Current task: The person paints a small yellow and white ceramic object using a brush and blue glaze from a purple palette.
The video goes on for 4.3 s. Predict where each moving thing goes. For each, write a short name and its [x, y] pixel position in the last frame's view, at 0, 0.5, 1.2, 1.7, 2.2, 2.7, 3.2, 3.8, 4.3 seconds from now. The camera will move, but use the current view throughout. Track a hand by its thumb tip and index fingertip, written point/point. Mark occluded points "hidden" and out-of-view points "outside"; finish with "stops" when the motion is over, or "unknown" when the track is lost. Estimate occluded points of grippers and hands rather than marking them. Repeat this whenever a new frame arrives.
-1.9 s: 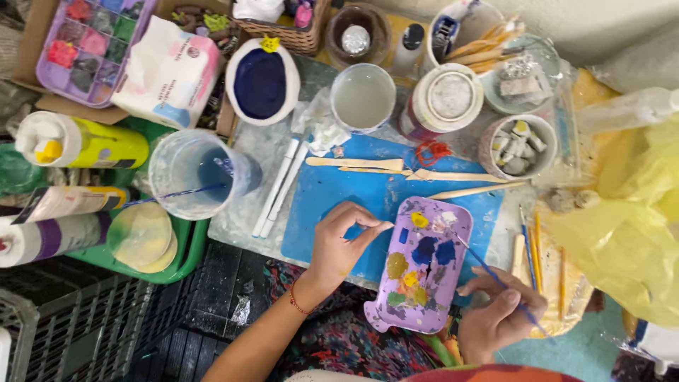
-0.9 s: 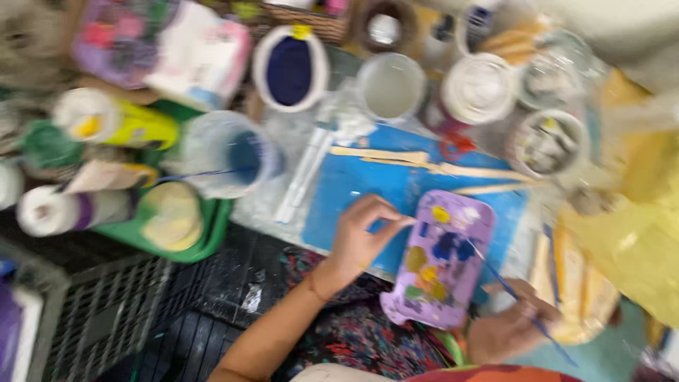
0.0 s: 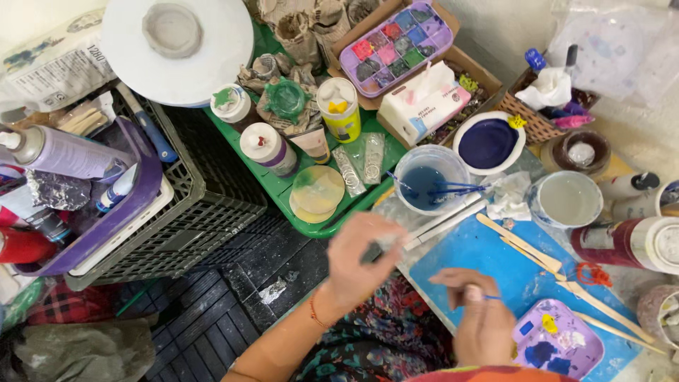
thin blue paintbrush: [489, 298] [387, 220] [387, 202] [550, 278] outside outside outside outside outside
small yellow and white ceramic figure: [337, 106] [337, 106] [328, 99] [446, 245] outside outside [519, 349] [557, 368] [602, 365]
left hand: [401, 242]/[398, 232] [336, 114]/[307, 99] [339, 102]/[311, 97] [445, 256]/[395, 255] outside outside [514, 363]/[538, 348] [550, 378]/[580, 361] [594, 374]/[625, 367]
right hand: [476, 285]/[453, 284] [377, 216]/[357, 207] [372, 203]/[359, 196] [515, 268]/[495, 244] outside outside outside outside outside

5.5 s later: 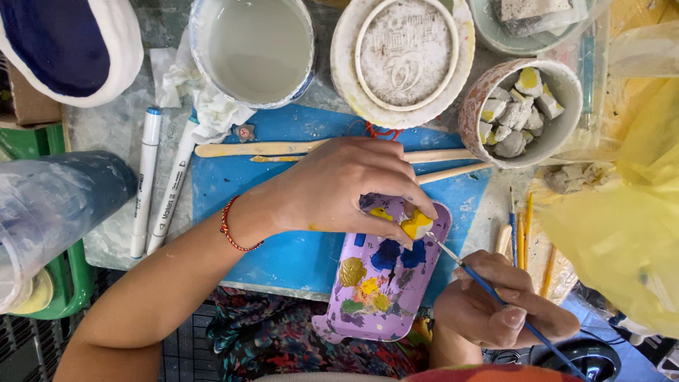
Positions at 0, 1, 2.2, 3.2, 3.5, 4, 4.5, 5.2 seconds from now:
thin blue paintbrush: [503, 305] [486, 303] [525, 295] [458, 326] [465, 323] [464, 321] [471, 323] [484, 321]
right hand: [523, 312]/[527, 292] [514, 319]/[519, 303] [563, 296]/[548, 278] [472, 324]/[479, 312] [470, 314]/[478, 306] [476, 313]/[479, 305] [492, 321]/[493, 310] [496, 315]/[494, 311]

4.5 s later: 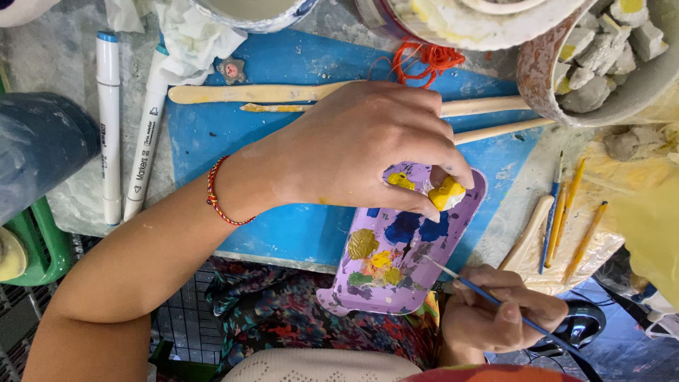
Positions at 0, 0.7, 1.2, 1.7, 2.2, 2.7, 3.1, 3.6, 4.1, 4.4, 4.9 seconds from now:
thin blue paintbrush: [494, 301] [510, 300] [505, 297] [496, 303] [495, 305] [494, 310] [533, 304] [505, 300] [500, 296] [505, 294] [510, 299]
left hand: [428, 224]/[456, 185] [425, 221]/[462, 187] [426, 216]/[457, 186] [426, 215]/[457, 186] [428, 212]/[457, 187] [427, 215]/[459, 188] [425, 232]/[465, 197] [422, 232]/[455, 191] stops
right hand: [522, 303]/[519, 288] [526, 296]/[520, 289] [506, 281]/[510, 278] [503, 288]/[512, 284] [504, 292]/[512, 287] [507, 299]/[512, 289] [567, 320]/[551, 299] [531, 317]/[546, 312] [522, 307]/[595, 334] [524, 303]/[583, 319] [530, 308]/[595, 322]

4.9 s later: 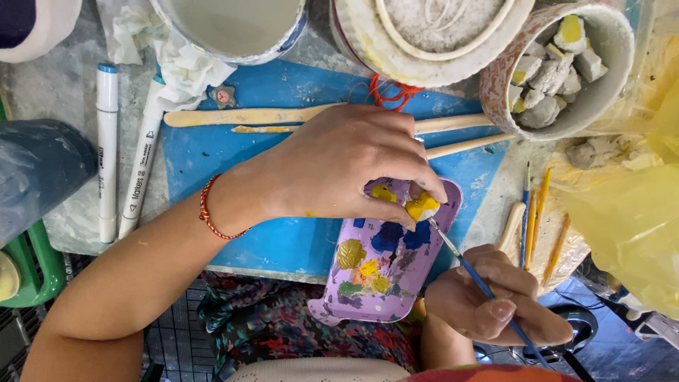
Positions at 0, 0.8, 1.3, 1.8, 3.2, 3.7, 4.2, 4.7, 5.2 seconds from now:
thin blue paintbrush: [491, 297] [488, 298] [489, 295] [495, 294] [506, 296] [509, 297] [508, 297] [490, 294] [490, 295]
left hand: [406, 236]/[434, 197] [405, 236]/[433, 197] [407, 236]/[433, 196] [405, 235]/[432, 196] [404, 222]/[441, 200] [407, 224]/[441, 201] [403, 221]/[442, 201] [402, 226]/[443, 197] [401, 229]/[441, 196]
right hand: [510, 304]/[568, 314] [507, 301]/[570, 314] [508, 304]/[569, 319] [516, 295]/[524, 290] [517, 291]/[522, 280] [519, 285]/[523, 282] [528, 293]/[521, 285] [518, 300]/[520, 290] [510, 304]/[512, 290]

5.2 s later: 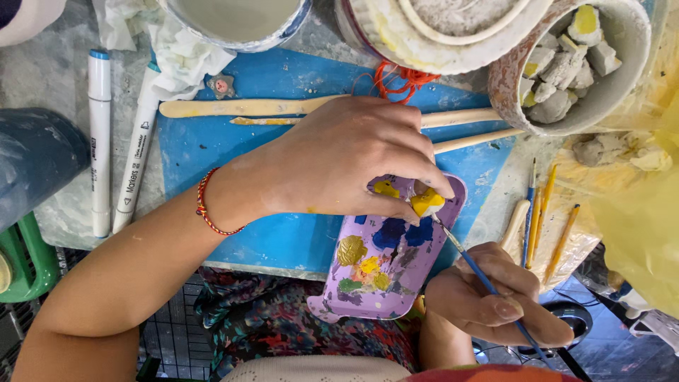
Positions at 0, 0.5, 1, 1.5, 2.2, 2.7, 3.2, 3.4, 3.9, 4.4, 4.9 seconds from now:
left hand: [406, 226]/[447, 194] [406, 227]/[444, 193] [408, 230]/[442, 192] [408, 229]/[442, 193] [405, 230]/[441, 196] [406, 236]/[437, 195] [409, 240]/[436, 195] [408, 240]/[435, 196] [410, 244]/[440, 197] [406, 245]/[440, 200] [415, 247]/[428, 201]
right hand: [514, 303]/[515, 289] [517, 301]/[537, 290] [515, 298]/[559, 298] [517, 302]/[522, 287] [517, 305]/[579, 319] [522, 306]/[528, 292] [516, 307]/[521, 290] [517, 304]/[528, 290] [516, 311]/[570, 324] [516, 313]/[574, 321] [518, 322]/[535, 304]

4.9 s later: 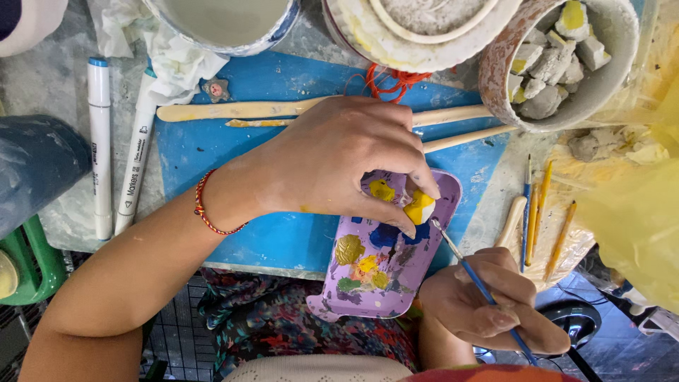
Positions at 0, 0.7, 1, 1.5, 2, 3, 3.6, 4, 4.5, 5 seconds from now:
thin blue paintbrush: [489, 298] [482, 297] [474, 295] [471, 297] [471, 300] [473, 297] [476, 294] [475, 295] [471, 297] [495, 302]
right hand: [515, 316]/[533, 299] [507, 314]/[518, 301] [487, 308]/[521, 297] [489, 312]/[513, 300] [496, 323]/[506, 305] [498, 320]/[513, 304] [497, 320]/[506, 296] [494, 318]/[519, 300] [496, 322]/[531, 307] [524, 316]/[526, 300]

